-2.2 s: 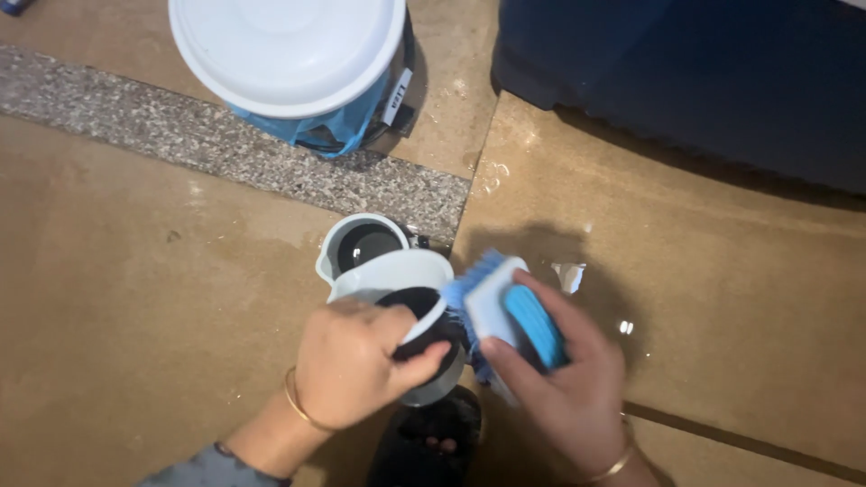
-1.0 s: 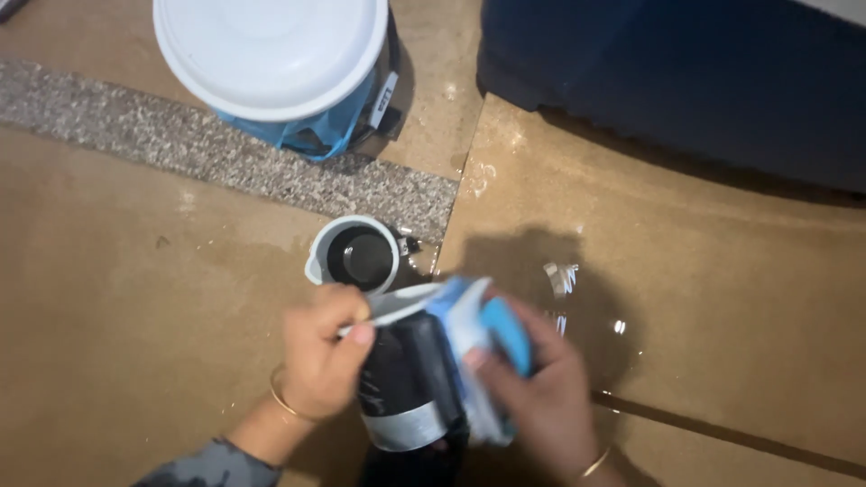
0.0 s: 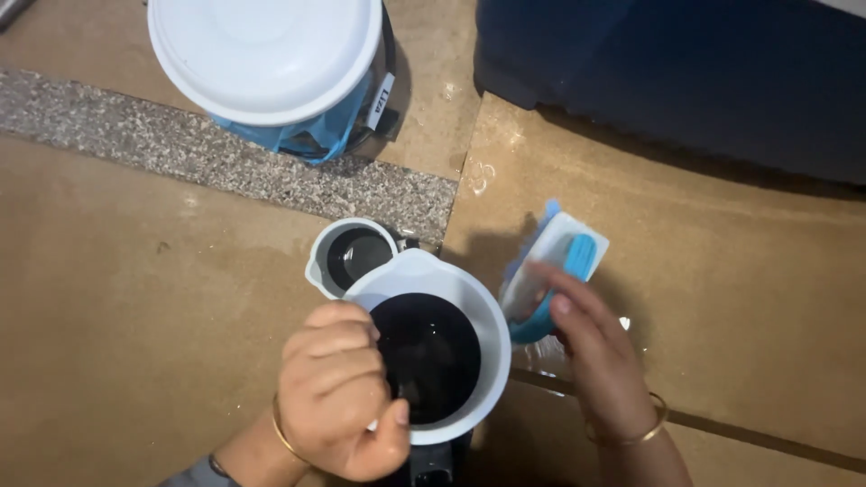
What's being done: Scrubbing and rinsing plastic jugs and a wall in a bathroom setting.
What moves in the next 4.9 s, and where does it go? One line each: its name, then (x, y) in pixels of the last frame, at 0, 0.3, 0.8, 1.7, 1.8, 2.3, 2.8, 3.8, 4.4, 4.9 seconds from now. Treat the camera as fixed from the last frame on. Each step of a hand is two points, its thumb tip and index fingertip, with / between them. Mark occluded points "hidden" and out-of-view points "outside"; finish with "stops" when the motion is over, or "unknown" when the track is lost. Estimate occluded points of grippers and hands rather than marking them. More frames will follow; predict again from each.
black patterned plastic jug with white rim: (425, 352) (450, 310) (479, 279) (416, 348) (416, 342) (478, 379) (539, 263) (603, 235) (499, 336) (654, 277)
blue and white scrub brush: (555, 271) (531, 270) (531, 270) (532, 357) (487, 429) (525, 357) (561, 289) hidden (594, 319) hidden
left hand: (404, 394)/(358, 405) (437, 366)/(394, 381) (492, 426)/(457, 333) (458, 357)/(413, 246) (470, 380)/(413, 244) (540, 337)/(508, 274) (617, 244)/(567, 197) (734, 268)/(686, 196) (609, 302)/(610, 313) (766, 355)/(747, 283)
right hand: (554, 303)/(549, 261) (504, 320)/(516, 335) (529, 308)/(537, 326) (558, 331)/(546, 306) (484, 387)/(485, 338) (476, 416)/(466, 376) (556, 320)/(568, 283) (568, 313)/(549, 286) (543, 375)/(521, 357) (578, 357)/(566, 322)

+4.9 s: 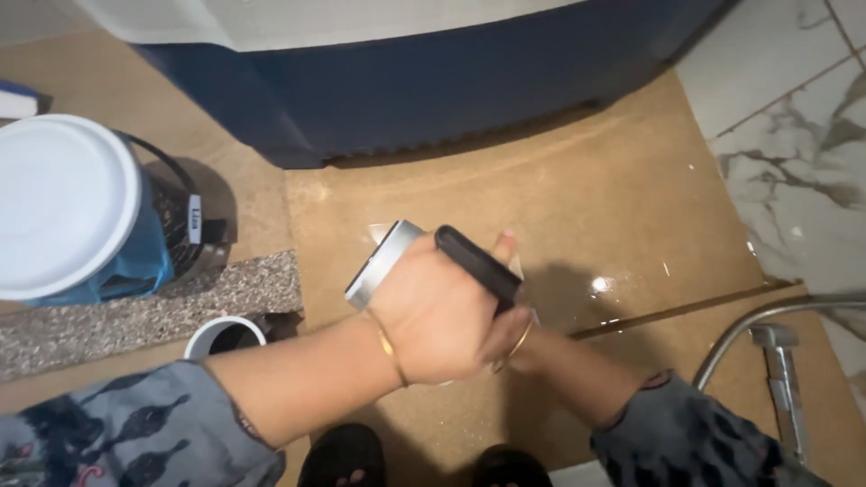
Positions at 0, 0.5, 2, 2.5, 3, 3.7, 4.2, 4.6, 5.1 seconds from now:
black patterned plastic jug with white rim: (422, 291) (416, 340) (402, 413) (401, 291) (411, 332) (388, 325) (385, 314) (396, 308) (405, 311)
blue and white scrub brush: hidden hidden (470, 346) (479, 306) (490, 254) (408, 281) (410, 288) (438, 243) (439, 246)
left hand: (517, 311)/(495, 258) (488, 260)/(471, 281) (474, 328)/(483, 360) (470, 283)/(455, 261) (332, 231)/(420, 243) (333, 290)/(392, 225) (350, 279)/(397, 221) (350, 286)/(393, 258) (378, 285)/(373, 298)
right hand: (426, 379)/(407, 354) (426, 345)/(417, 317) (457, 416)/(441, 407) (407, 331)/(403, 301) (475, 314)/(499, 237) (401, 326)/(434, 241) (409, 329)/(429, 282) (420, 289)/(444, 226) (430, 290)/(455, 229)

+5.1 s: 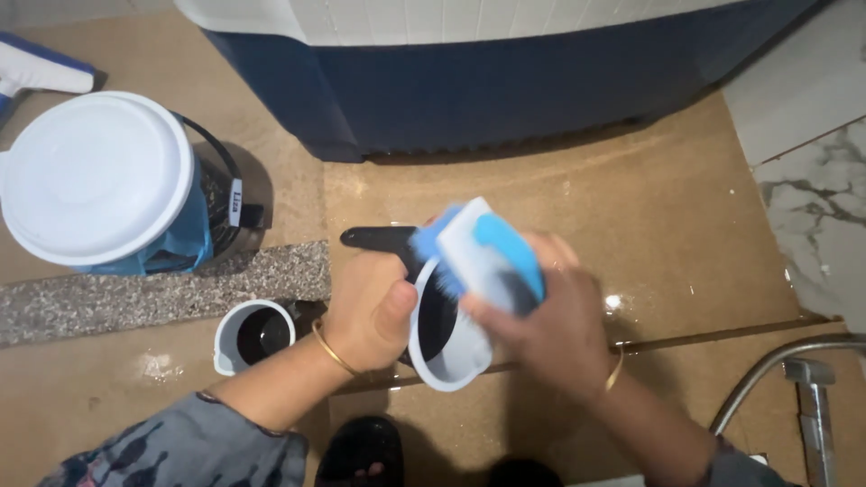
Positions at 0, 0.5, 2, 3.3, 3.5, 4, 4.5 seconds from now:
black patterned plastic jug with white rim: (440, 318) (425, 301) (422, 283) (400, 416) (417, 357) (437, 343) (427, 332)
blue and white scrub brush: (480, 257) (549, 245) (580, 252) (457, 350) hidden hidden hidden
left hand: (419, 290)/(409, 300) (300, 197)/(433, 212) (337, 234)/(414, 155) (458, 326)/(468, 349) (461, 311)/(451, 333) (462, 293)/(465, 277) (461, 274)/(450, 305)
right hand: (468, 300)/(498, 242) (530, 275)/(570, 211) (564, 279)/(599, 219) (433, 429)/(433, 419) (444, 376)/(437, 371) (440, 352)/(438, 340) (443, 337)/(439, 319)

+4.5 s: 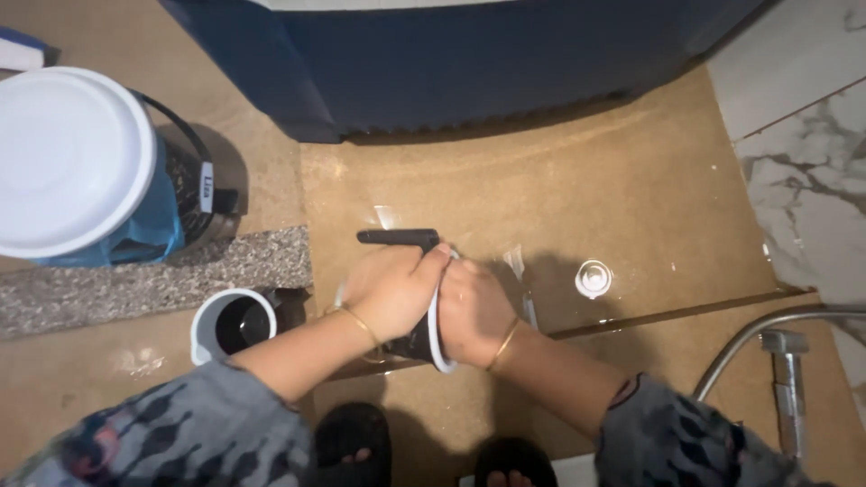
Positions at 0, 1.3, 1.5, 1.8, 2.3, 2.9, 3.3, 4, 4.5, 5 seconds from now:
black patterned plastic jug with white rim: (410, 314) (403, 252) (412, 252) (422, 259) (415, 254) (432, 274) (374, 254) (382, 242) (349, 233) (374, 235)
blue and white scrub brush: hidden (560, 251) (559, 251) (567, 252) (489, 304) (471, 324) stops
chrome hand sprayer with hose: (786, 372) (786, 372) (786, 372) (786, 372) (786, 372) (792, 386) (643, 286) (570, 305) (555, 320) (631, 328)
left hand: (443, 253)/(433, 285) (358, 233)/(408, 142) (368, 249)/(419, 149) (353, 237)/(413, 141) (340, 190)/(387, 199) (369, 194)/(411, 225) (317, 184)/(365, 204) (359, 209)/(377, 211) (395, 285)/(388, 264) (345, 188)/(369, 196)
right hand: (426, 318)/(422, 300) (578, 239)/(542, 213) (574, 240)/(540, 220) (577, 239)/(541, 234) (509, 310)/(524, 287) (750, 398)/(782, 383) (608, 311)/(610, 308) (567, 288)/(574, 285) (557, 287)/(557, 278) (596, 286)/(608, 283)

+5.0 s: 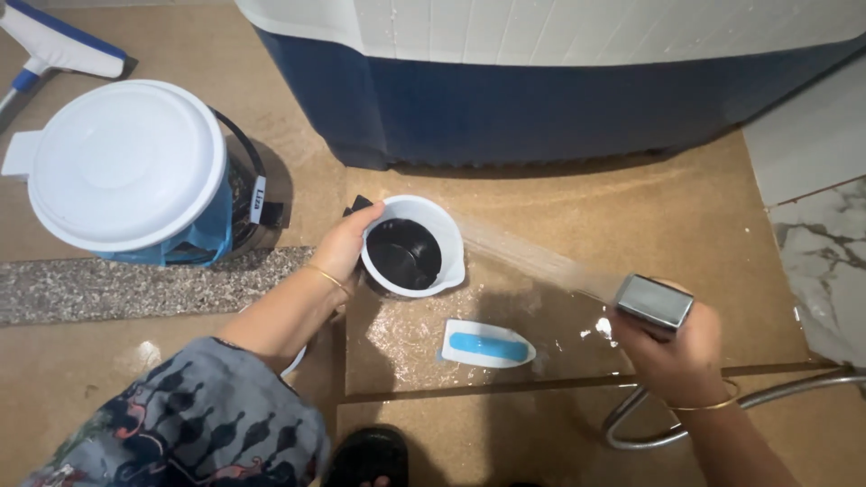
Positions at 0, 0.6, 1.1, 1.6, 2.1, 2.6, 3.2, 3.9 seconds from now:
black patterned plastic jug with white rim: (410, 248) (413, 251) (447, 281) (650, 337) outside outside (812, 419) (812, 419)
black patterned plastic jug with white rim: (294, 360) (294, 360) (294, 360) hidden hidden hidden (268, 329) (350, 309)
chrome hand sprayer with hose: (654, 308) (671, 307) (680, 269) (805, 378) outside outside (560, 347) (548, 356)
left hand: (378, 207)/(398, 216) (351, 195)/(396, 216) (393, 216)/(424, 282) (445, 292)/(456, 309) (402, 299)/(408, 320) (359, 318)/(365, 326) (283, 363)/(281, 360) (338, 276)/(329, 288)
right hand: (611, 314)/(623, 312) (632, 320)/(640, 324) (607, 298)/(609, 305) (655, 352)/(643, 358) outside outside (559, 390)/(570, 374) (541, 384)/(546, 366)

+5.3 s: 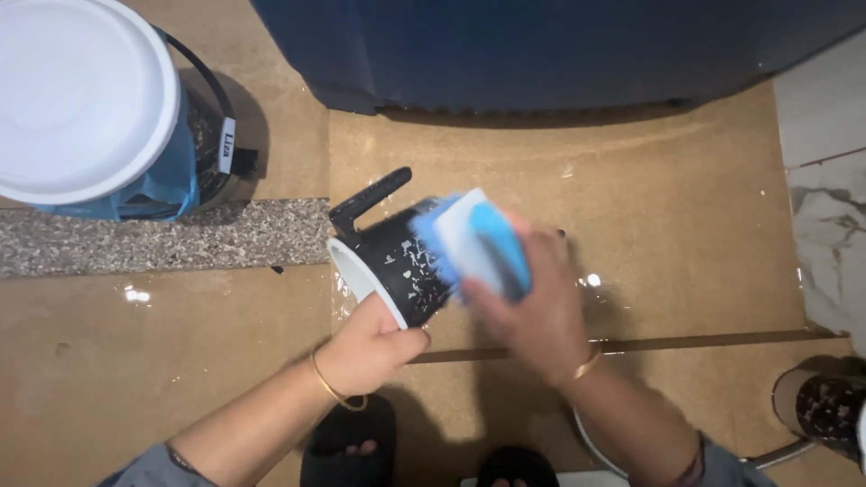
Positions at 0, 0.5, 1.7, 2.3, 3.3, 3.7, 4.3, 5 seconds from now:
black patterned plastic jug with white rim: (402, 264) (402, 254) (408, 250) (431, 258) (420, 233) (427, 267) (402, 256) (406, 258)
blue and white scrub brush: (476, 246) (501, 225) (491, 241) (531, 210) (430, 288) (535, 206) (448, 296) (529, 262)
left hand: (422, 339)/(443, 302) (418, 341)/(454, 287) (358, 224)/(432, 222) (354, 215)/(436, 221) (354, 225)/(421, 222) (344, 221)/(424, 223) (354, 230)/(419, 238) (386, 249)/(434, 229)
right hand: (471, 279)/(502, 211) (482, 265)/(523, 207) (478, 288)/(516, 230) (506, 245)/(554, 208) (417, 342)/(439, 268) (512, 247)/(552, 199) (450, 335)/(482, 269) (505, 283)/(552, 233)

